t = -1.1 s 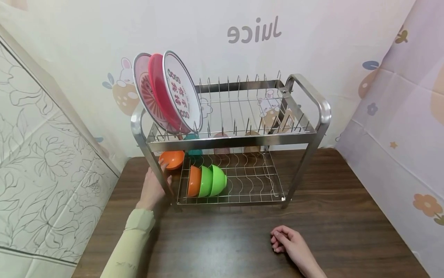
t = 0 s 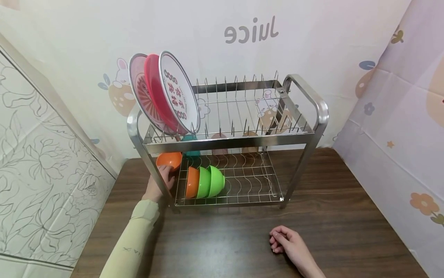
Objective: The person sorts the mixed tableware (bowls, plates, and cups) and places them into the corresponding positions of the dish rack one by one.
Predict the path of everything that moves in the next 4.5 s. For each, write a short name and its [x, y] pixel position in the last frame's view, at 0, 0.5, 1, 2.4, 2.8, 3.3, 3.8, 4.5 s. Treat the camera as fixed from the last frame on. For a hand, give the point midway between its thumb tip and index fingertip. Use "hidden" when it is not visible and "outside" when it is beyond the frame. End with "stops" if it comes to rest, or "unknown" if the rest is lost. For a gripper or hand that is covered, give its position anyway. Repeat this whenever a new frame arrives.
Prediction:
orange plastic bowl: [169, 161] [168, 166] [157, 174] [156, 225] [178, 235] [205, 225] [227, 204] [238, 186]
left hand: [179, 173] [179, 177] [172, 183] [166, 235] [185, 240] [206, 237] [229, 222] [243, 200]

